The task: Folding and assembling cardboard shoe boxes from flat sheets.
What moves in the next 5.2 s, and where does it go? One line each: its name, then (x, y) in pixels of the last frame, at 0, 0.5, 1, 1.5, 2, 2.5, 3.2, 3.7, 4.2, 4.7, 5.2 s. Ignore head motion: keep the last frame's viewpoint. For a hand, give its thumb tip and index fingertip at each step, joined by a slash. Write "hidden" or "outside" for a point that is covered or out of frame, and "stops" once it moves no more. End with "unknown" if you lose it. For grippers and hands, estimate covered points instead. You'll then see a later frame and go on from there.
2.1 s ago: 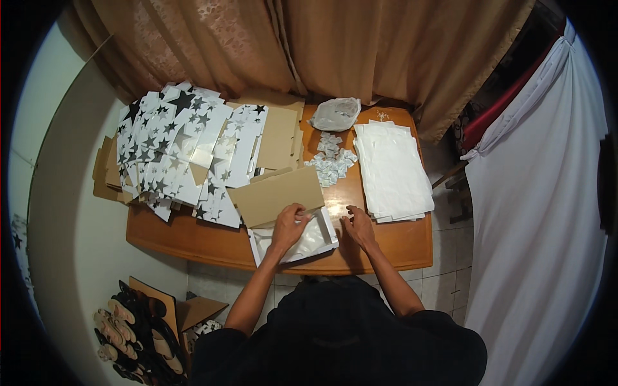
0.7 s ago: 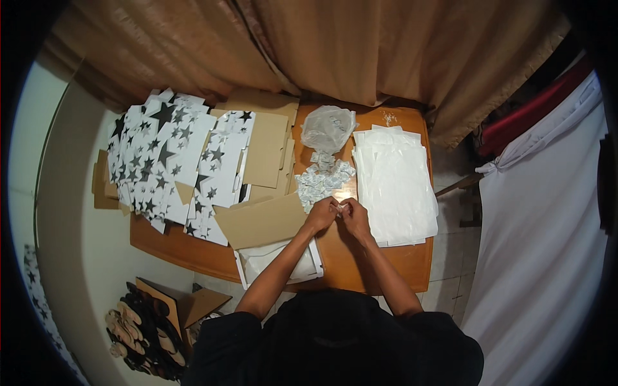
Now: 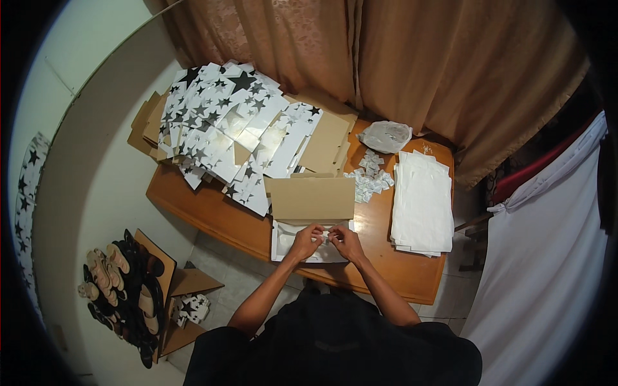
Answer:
star-patterned shoe box lined with tissue paper: (311, 224) (311, 224) (314, 225) (311, 240) (313, 234) (315, 233) stops
left hand: (324, 238)/(322, 230) (297, 220)/(297, 213) (303, 187)/(305, 169) (300, 222)/(303, 215) (302, 258)/(306, 251) (303, 254)/(308, 247) (305, 256)/(310, 250) (306, 251)/(310, 241) (311, 249)/(311, 236) (311, 247)/(311, 233) (312, 244)/(312, 235)
right hand: (330, 237)/(331, 233) (329, 226)/(332, 219) (332, 188)/(332, 169) (330, 221)/(331, 216) (330, 257)/(330, 253) (321, 269)/(320, 259) (327, 270)/(322, 259) (329, 246)/(333, 235) (334, 245)/(331, 235) (330, 246)/(330, 238) (333, 241)/(330, 236)

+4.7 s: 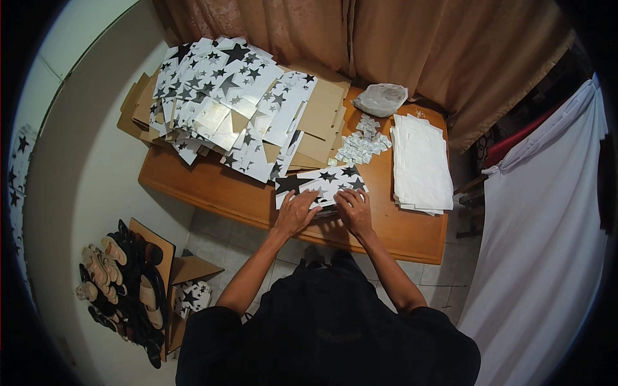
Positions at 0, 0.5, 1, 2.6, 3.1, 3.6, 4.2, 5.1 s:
star-patterned shoe box lined with tissue paper: (321, 190) (322, 189) (320, 190) (320, 191) (319, 190) (319, 192) (317, 192) (308, 223)
left hand: (318, 208)/(316, 193) (319, 204)/(319, 194) (319, 200)/(317, 192) (318, 219)/(319, 211) (318, 219)/(319, 210) (318, 217)/(318, 212) (343, 229)/(339, 225) (333, 250)/(301, 249)
right hand: (337, 206)/(336, 197) (340, 200)/(337, 194) (336, 199)/(334, 193) (334, 220)/(330, 212) (332, 222)/(329, 214) (335, 217)/(329, 212) (355, 172)/(355, 164) (342, 211)/(332, 202)

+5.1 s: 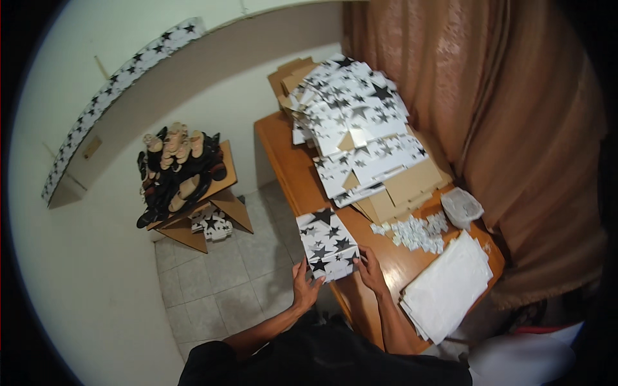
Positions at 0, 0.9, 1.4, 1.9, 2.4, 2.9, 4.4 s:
star-patterned shoe box lined with tissue paper: (327, 245) (214, 137) (199, 36) (212, 9) (220, 13) stops
left hand: (324, 280)/(306, 257) (196, 183)/(178, 163) (170, 63)/(154, 49) (193, 22)/(181, 12) (201, 24)/(192, 14) (205, 30)/(196, 19) (232, 69)/(231, 61)
right hand: (356, 260)/(357, 248) (237, 161)/(241, 138) (218, 36)/(225, 14) (228, 0)/outside (233, 4)/outside (234, 11)/(238, 3) (248, 53)/(255, 44)

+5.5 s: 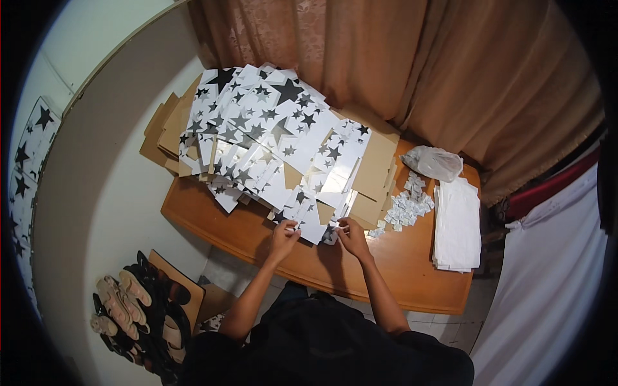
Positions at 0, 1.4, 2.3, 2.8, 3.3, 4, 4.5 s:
star-patterned foldable cardboard shoe box: (286, 143) (291, 115) (401, 219) (443, 248) (432, 270) (406, 269) (406, 271)
left hand: (301, 233)/(296, 226) (276, 156)/(248, 139) (379, 237)/(371, 223) (413, 257)/(412, 243) (389, 265)/(394, 247) (383, 263)/(382, 236) (394, 272)/(391, 242)
right hand: (337, 230)/(340, 221) (333, 141)/(334, 134) (406, 270)/(406, 256) (470, 263)/(469, 258) (471, 258)/(468, 252) (431, 262)/(434, 250) (427, 258)/(429, 248)

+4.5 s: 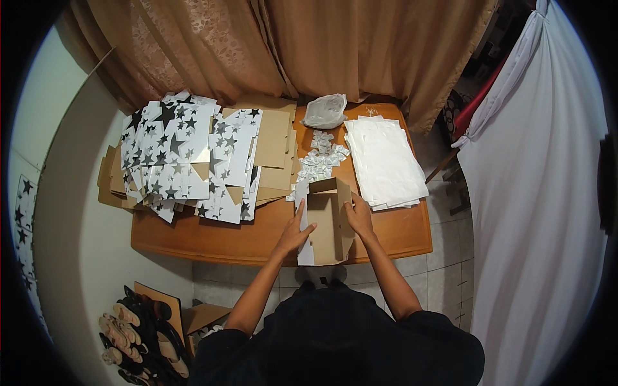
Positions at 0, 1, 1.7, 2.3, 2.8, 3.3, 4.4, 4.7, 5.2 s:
star-patterned foldable cardboard shoe box: (324, 221) (332, 219) (332, 218) (336, 225) (340, 219) (336, 211) (325, 218) stops
left hand: (316, 227)/(301, 198) (342, 269)/(328, 224) (337, 252)/(328, 224) (338, 253)/(335, 223) (342, 269)/(339, 244) (311, 259)/(328, 255) (295, 223)/(279, 203) (298, 230)/(287, 208) (306, 229)/(291, 210)
right hand: (345, 202)/(346, 192) (345, 195)/(348, 173) (327, 205)/(336, 190) (337, 220)/(343, 184) (345, 205)/(358, 170) (348, 189)/(364, 176) (353, 216)/(370, 194) (354, 218)/(368, 190) (357, 226)/(355, 209)

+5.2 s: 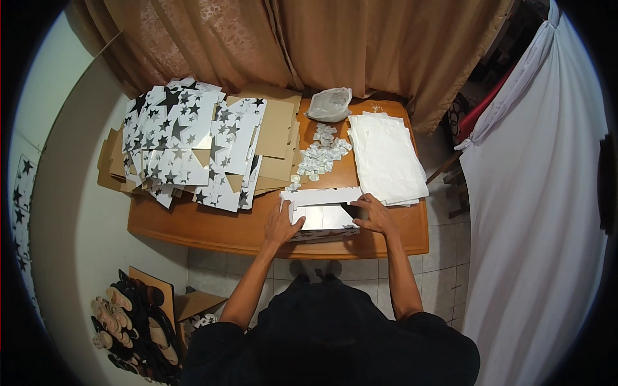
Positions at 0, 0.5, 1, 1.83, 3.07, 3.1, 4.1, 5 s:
star-patterned foldable cardboard shoe box: (322, 212) (321, 212) (320, 210) (319, 212) (317, 212) (317, 212) (320, 211) (320, 183)
left hand: (303, 221)/(289, 202) (317, 228)/(301, 202) (319, 229)/(314, 210) (311, 233)/(305, 210) (295, 236)/(301, 221) (295, 235)/(301, 220) (305, 230)/(303, 218) (289, 210)/(265, 186)
right hand: (354, 221)/(353, 204) (353, 225)/(352, 198) (351, 229)/(341, 212) (344, 228)/(342, 213) (318, 210)/(313, 201) (318, 209)/(312, 201) (319, 211)/(316, 201) (366, 187)/(376, 178)

